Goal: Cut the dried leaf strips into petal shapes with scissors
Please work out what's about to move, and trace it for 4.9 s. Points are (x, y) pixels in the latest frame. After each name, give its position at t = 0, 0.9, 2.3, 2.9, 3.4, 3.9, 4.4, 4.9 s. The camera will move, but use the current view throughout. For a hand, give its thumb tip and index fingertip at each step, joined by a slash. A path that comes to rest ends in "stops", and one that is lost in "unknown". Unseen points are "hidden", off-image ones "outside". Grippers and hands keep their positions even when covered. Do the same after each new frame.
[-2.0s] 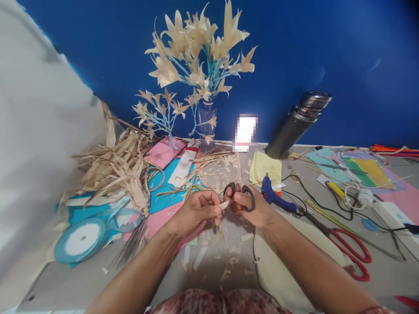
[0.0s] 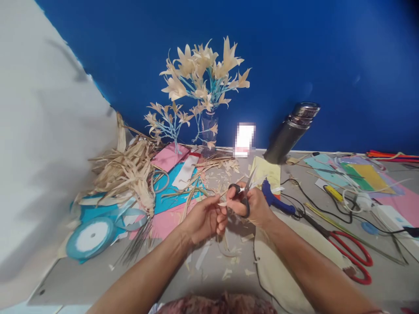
black-handled scissors: (244, 192) (220, 204) (229, 223) stops
small dried leaf petal: (223, 204) (217, 193) (219, 209) (227, 216) (224, 214) (223, 216) stops
left hand: (220, 195)/(223, 210) (220, 197)/(218, 202) (221, 209)/(216, 214) (226, 215)/(222, 219) (226, 216)/(220, 219) stops
right hand: (227, 202)/(229, 198) (220, 215)/(216, 218) (221, 214)/(224, 199) (231, 212)/(227, 209) (223, 218)/(226, 211) (222, 218)/(226, 212) (227, 218)/(229, 211) (220, 220)/(224, 214)

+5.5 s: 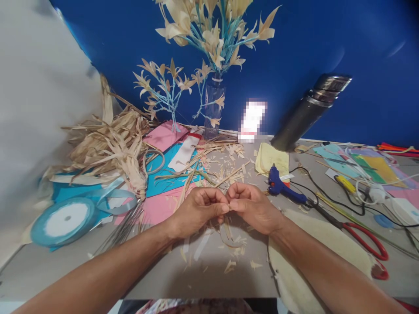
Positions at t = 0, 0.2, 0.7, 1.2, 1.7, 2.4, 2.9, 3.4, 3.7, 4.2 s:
small dried leaf petal: (229, 206) (230, 205) (227, 203) (227, 199) (224, 203) (222, 184) (234, 190) (237, 146) hidden hidden
left hand: (233, 206)/(225, 211) (233, 206)/(224, 211) (230, 203)/(223, 208) (224, 193)/(222, 203) (229, 201)/(220, 208) (222, 189)/(216, 189) (238, 199)/(230, 198) (237, 152)/(236, 152) (231, 145)/(232, 146) (188, 198)/(188, 202)
right hand: (231, 202)/(232, 200) (231, 199)/(230, 199) (229, 204)/(228, 197) (229, 199)/(230, 194) (227, 203)/(233, 198) (238, 185)/(237, 178) (234, 196)/(235, 195) (232, 194)/(233, 194) (244, 178)/(243, 183) (248, 205)/(246, 202)

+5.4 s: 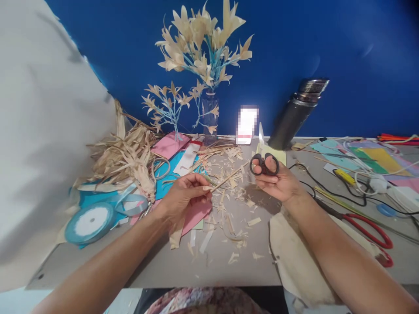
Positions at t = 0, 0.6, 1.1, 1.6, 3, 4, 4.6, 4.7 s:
black-handled scissors: (263, 157) (228, 185) (227, 186) (234, 182) (218, 198) (220, 201) (221, 200) (223, 191)
short dried leaf strip: (206, 188) (216, 197) (219, 200) (223, 200) (202, 185) stops
left hand: (210, 188)/(206, 186) (208, 194)/(211, 198) (220, 194)/(216, 199) (224, 201)/(218, 203) (202, 182)/(197, 179) (203, 184)/(196, 177) (200, 186)/(198, 181) (194, 184)/(194, 180)
right hand: (265, 159)/(254, 165) (220, 207)/(220, 192) (219, 207)/(225, 196) (227, 201)/(229, 190) (222, 216)/(229, 218) (220, 214)/(237, 221) (221, 213)/(239, 214) (223, 205)/(239, 209)

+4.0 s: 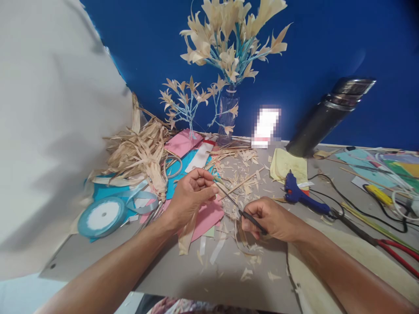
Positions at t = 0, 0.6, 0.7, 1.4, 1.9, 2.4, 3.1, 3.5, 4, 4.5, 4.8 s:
black-handled scissors: (240, 212) (240, 209) (242, 200) (246, 191) (270, 180) (266, 188) (270, 192) (268, 197) (268, 196) (270, 194) (271, 192)
short dried leaf strip: (218, 190) (216, 189) (218, 189) (233, 188) (246, 187) (246, 197) (245, 208) (248, 215) (248, 215) (243, 210) (247, 208)
left hand: (220, 189)/(212, 180) (216, 190)/(213, 184) (209, 187)/(209, 183) (211, 163)/(213, 166) (248, 181)/(242, 182) (242, 183)/(243, 194) (244, 205)/(240, 213) (251, 210)/(243, 216) (253, 219)/(238, 216) (250, 215)/(242, 216) (248, 209)/(246, 211)
right hand: (237, 225)/(254, 234) (236, 222)/(256, 226) (238, 213)/(256, 220) (241, 201)/(256, 208) (262, 194)/(252, 190) (249, 206)/(253, 201) (249, 209)/(255, 204) (246, 216)/(254, 208) (246, 216)/(254, 207) (248, 213)/(254, 206) (249, 212)/(254, 204)

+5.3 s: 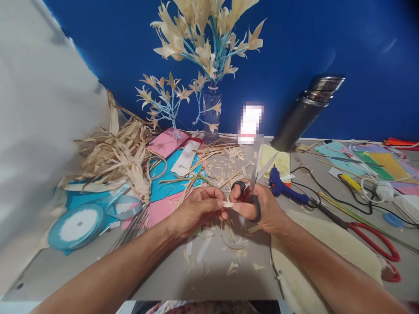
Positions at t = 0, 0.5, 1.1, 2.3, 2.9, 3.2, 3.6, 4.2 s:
black-handled scissors: (251, 189) (243, 190) (225, 206) (242, 190) (231, 196) (224, 204) stops
short dried leaf strip: (227, 204) (219, 196) (208, 186) (218, 199) (216, 185) (213, 186) stops
left hand: (227, 204)/(223, 207) (223, 200)/(218, 201) (214, 190)/(207, 192) (225, 203)/(218, 203) (223, 190)/(216, 193) (220, 189)/(212, 192) (218, 193)/(211, 194) (213, 192)/(209, 192)
right hand: (231, 208)/(236, 199) (224, 206)/(231, 203) (225, 219)/(230, 234) (225, 207)/(228, 199) (223, 206)/(226, 215) (221, 215)/(226, 230) (220, 218)/(230, 233) (220, 216)/(232, 234)

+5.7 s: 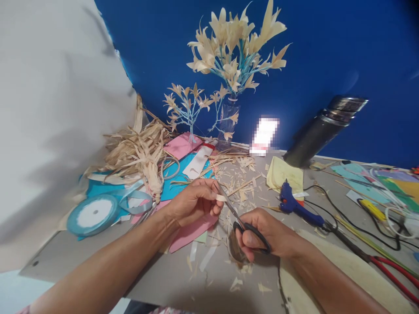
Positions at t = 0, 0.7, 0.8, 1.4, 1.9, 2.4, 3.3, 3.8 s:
black-handled scissors: (240, 223) (238, 221) (238, 221) (240, 219) (240, 219) (240, 218) (244, 204) (263, 197)
short dried leaf strip: (221, 198) (219, 196) (219, 196) (220, 191) (220, 193) (220, 192) (220, 190) (238, 204)
left hand: (218, 199)/(220, 195) (218, 194)/(216, 192) (217, 194)/(215, 192) (219, 190)/(213, 190) (219, 191)/(214, 191) (221, 191)/(214, 191) (225, 186)/(217, 188) (238, 203)/(230, 204)
right hand: (241, 239)/(246, 252) (237, 240)/(251, 253) (237, 239)/(251, 253) (246, 232)/(248, 251) (241, 231)/(251, 252) (239, 234)/(252, 252) (247, 214)/(240, 232) (242, 204)/(243, 200)

